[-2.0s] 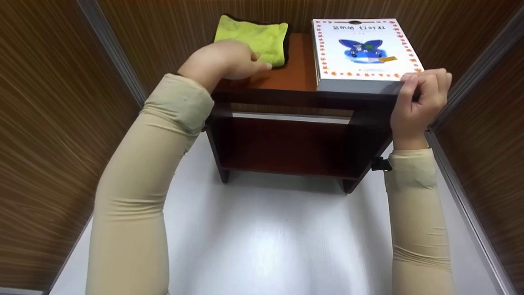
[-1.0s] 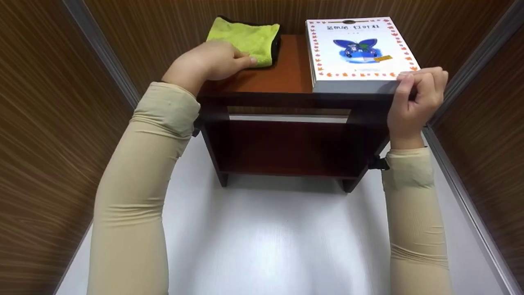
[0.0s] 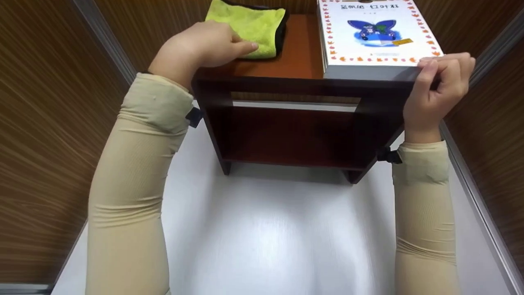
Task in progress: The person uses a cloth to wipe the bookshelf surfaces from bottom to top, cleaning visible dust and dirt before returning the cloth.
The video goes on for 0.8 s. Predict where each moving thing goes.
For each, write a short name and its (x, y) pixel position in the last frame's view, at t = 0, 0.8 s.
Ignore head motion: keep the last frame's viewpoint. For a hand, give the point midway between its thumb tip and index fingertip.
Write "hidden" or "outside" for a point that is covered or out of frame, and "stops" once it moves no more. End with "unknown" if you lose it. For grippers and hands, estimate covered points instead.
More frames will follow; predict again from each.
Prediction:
left hand: (255, 52) (253, 42)

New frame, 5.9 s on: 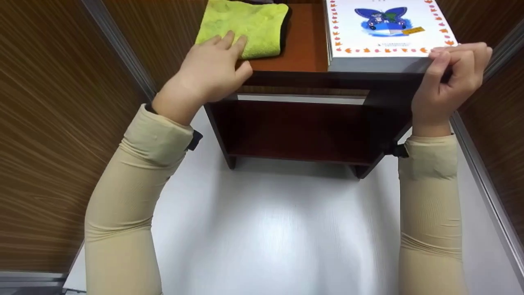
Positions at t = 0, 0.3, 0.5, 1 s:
yellow-green cleaning cloth with black edging: (244, 28) (252, 35) (257, 37) (268, 25)
left hand: (252, 46) (259, 59) (265, 64) (277, 41)

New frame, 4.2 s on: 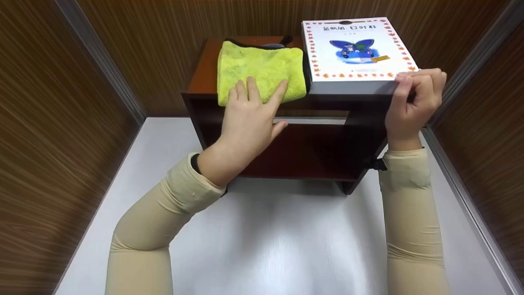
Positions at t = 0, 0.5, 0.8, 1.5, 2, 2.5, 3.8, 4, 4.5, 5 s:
yellow-green cleaning cloth with black edging: (263, 73) (264, 69) (264, 58) (265, 41) (266, 40) (265, 44) (264, 64) (256, 79) (236, 89) (220, 119)
left hand: (291, 100) (297, 99) (301, 81) (295, 50) (292, 49) (281, 51) (288, 63) (270, 83) (238, 87) unknown

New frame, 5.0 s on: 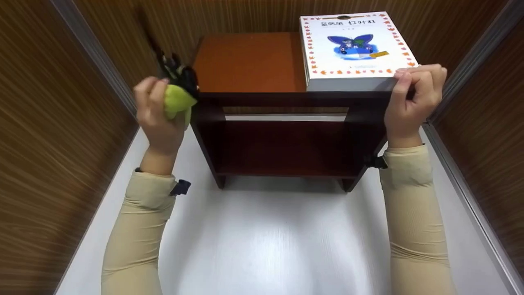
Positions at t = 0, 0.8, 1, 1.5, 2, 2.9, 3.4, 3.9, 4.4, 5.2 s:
yellow-green cleaning cloth with black edging: (217, 117) (201, 152) (207, 170) (218, 195) (200, 153) (205, 144) (218, 175) (221, 181) (216, 185) (264, 129)

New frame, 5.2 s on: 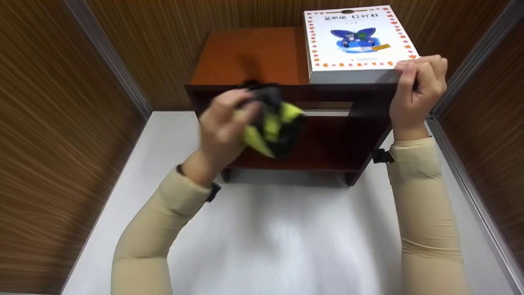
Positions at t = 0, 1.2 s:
yellow-green cleaning cloth with black edging: (268, 120) (333, 98)
left hand: (260, 106) (357, 109)

